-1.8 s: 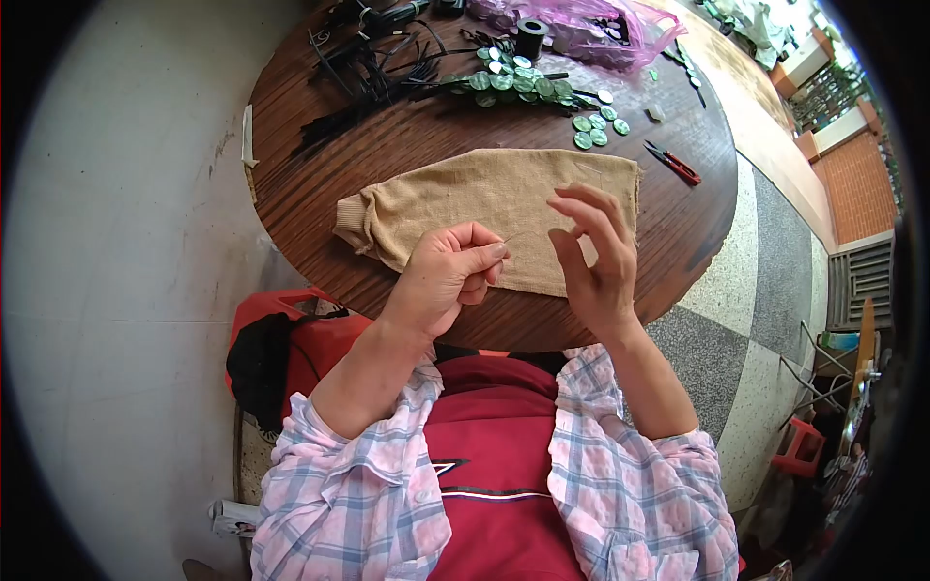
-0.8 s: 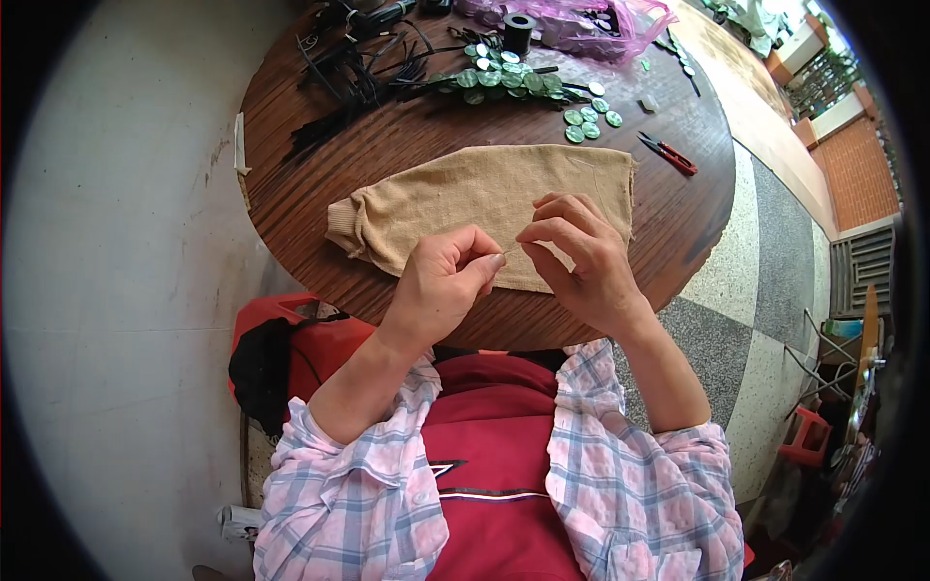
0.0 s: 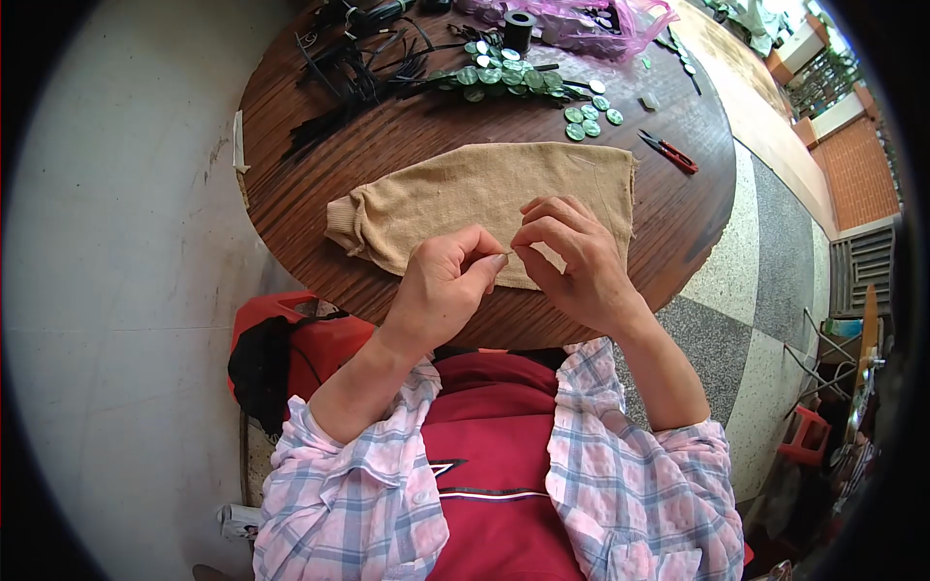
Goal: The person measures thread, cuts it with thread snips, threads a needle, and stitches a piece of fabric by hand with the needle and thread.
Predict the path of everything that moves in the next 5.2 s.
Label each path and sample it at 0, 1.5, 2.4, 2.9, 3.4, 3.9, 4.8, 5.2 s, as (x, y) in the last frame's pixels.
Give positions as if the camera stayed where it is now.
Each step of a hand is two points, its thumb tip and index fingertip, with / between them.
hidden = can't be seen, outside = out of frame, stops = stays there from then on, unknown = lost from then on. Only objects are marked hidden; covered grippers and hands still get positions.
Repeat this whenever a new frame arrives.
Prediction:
length of black thread: (509, 251) (492, 236) (379, 248) (343, 256) (390, 241) (521, 259) (432, 234) (431, 235)
left hand: (502, 258)/(500, 266) (468, 235)/(469, 241) (200, 278)/(208, 280) (171, 301)/(175, 299) (176, 301)/(176, 302) (187, 274)/(191, 282) (195, 262)/(196, 264) (190, 266)/(191, 268)
right hand: (529, 257)/(528, 243) (593, 170)/(602, 163) (602, 165)/(595, 158) (622, 156)/(626, 156) (755, 232)/(747, 216) (762, 251)/(762, 245) (769, 265)/(769, 248) (768, 274)/(765, 257)

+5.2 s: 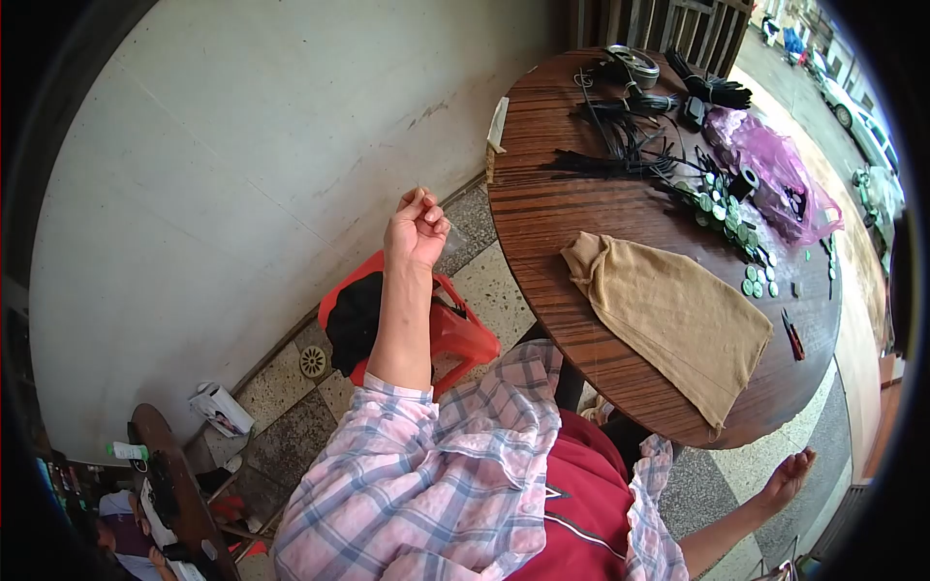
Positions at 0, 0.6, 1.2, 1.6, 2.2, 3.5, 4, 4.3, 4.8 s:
length of black thread: (642, 306) (658, 329) (665, 350) (695, 364) (692, 357) stops
left hand: (417, 190)/(418, 192) (421, 184)/(423, 187) (422, 187)/(421, 184) (429, 182)/(432, 179) stops

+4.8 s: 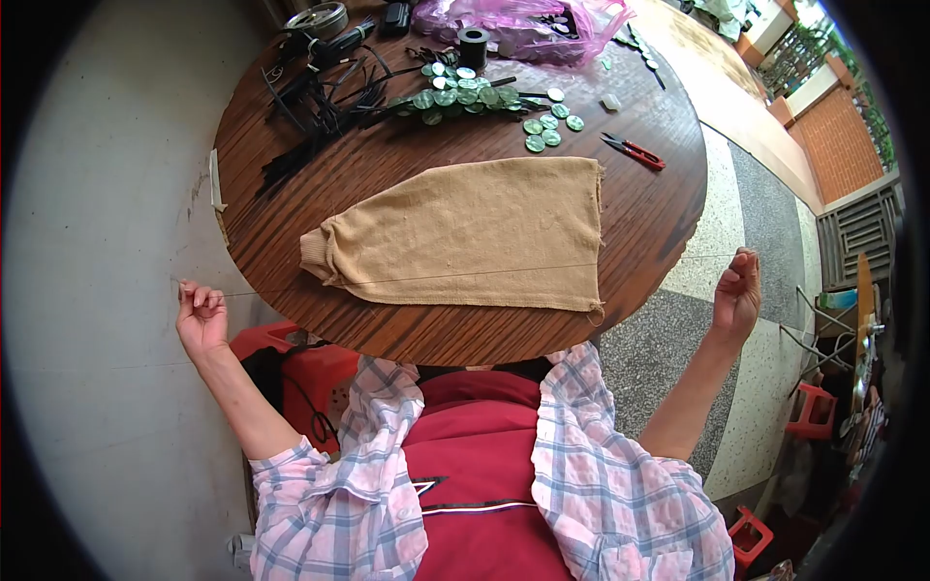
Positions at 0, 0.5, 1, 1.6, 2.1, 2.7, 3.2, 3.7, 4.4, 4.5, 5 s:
length of black thread: (472, 273) (463, 275) (466, 289) (380, 248) (438, 250) (456, 269) (460, 273) (458, 258) stops
left hand: (180, 286)/(182, 280) (180, 286)/(181, 280) (173, 286)/(174, 278) (359, 232)/(361, 231) (425, 244)/(427, 247) (451, 273)/(456, 278) (456, 274)/(458, 282) (441, 267)/(446, 268) (450, 273)/(455, 271) stops
right hand: (754, 262)/(751, 251) (757, 265)/(754, 254) (750, 224)/(745, 217) (559, 178)/(558, 175) (528, 199)/(524, 185) (474, 275)/(462, 258) (475, 276)/(471, 269) (487, 251)/(486, 258) (474, 273)/(467, 267) (474, 275)/(470, 263) (480, 287)/(469, 261)

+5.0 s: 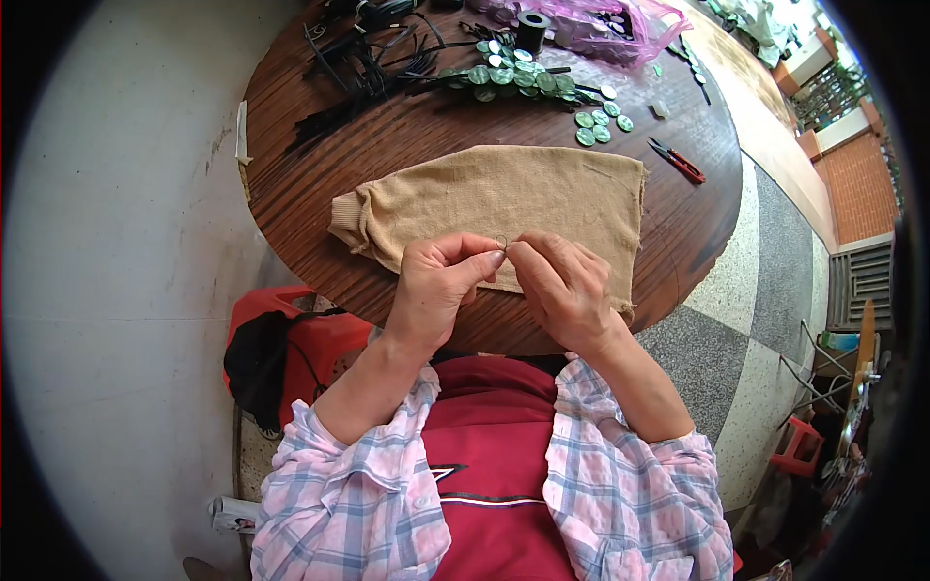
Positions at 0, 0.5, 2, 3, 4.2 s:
length of black thread: (506, 244) (501, 241) (509, 261) stops
left hand: (495, 256)/(500, 253) (491, 249)/(497, 253) (499, 273)/(502, 271) (507, 273)/(507, 273) (508, 265)/(511, 267)
right hand: (526, 274)/(520, 246) (525, 279)/(515, 247) (542, 237)/(541, 221) (532, 272)/(533, 260) (525, 274)/(532, 265)

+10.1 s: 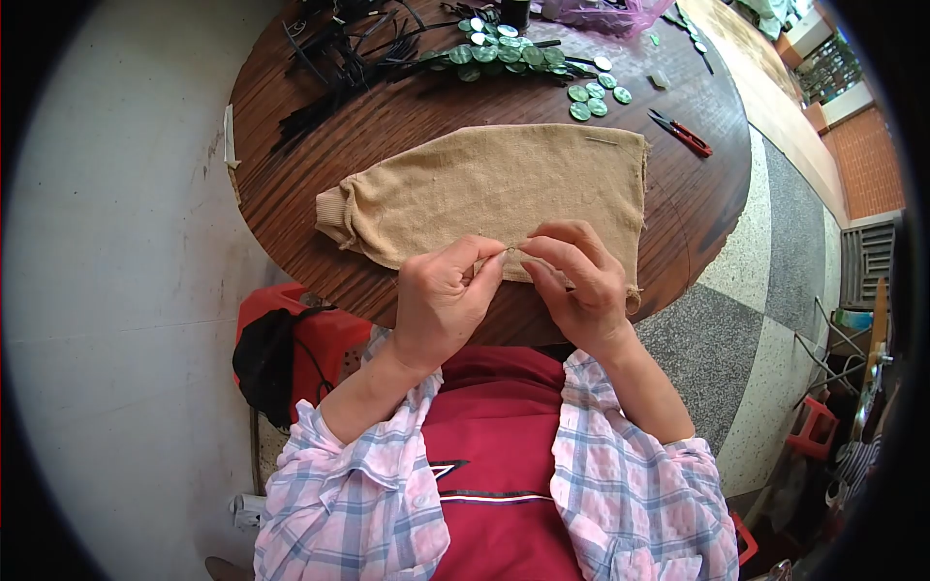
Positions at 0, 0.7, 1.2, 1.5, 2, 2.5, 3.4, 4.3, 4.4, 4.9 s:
left hand: (495, 262)/(496, 254) (497, 263)/(499, 257) (496, 263)/(497, 257) (496, 257)/(499, 254) (491, 262)/(496, 260) (491, 263)/(497, 261) (495, 269)/(496, 225) (506, 261)/(510, 264) stops
right hand: (538, 263)/(534, 245) (527, 263)/(523, 250) (528, 261)/(526, 253) (535, 260)/(541, 253) (549, 254)/(555, 243) (529, 265)/(529, 258) (546, 263)/(546, 254) stops

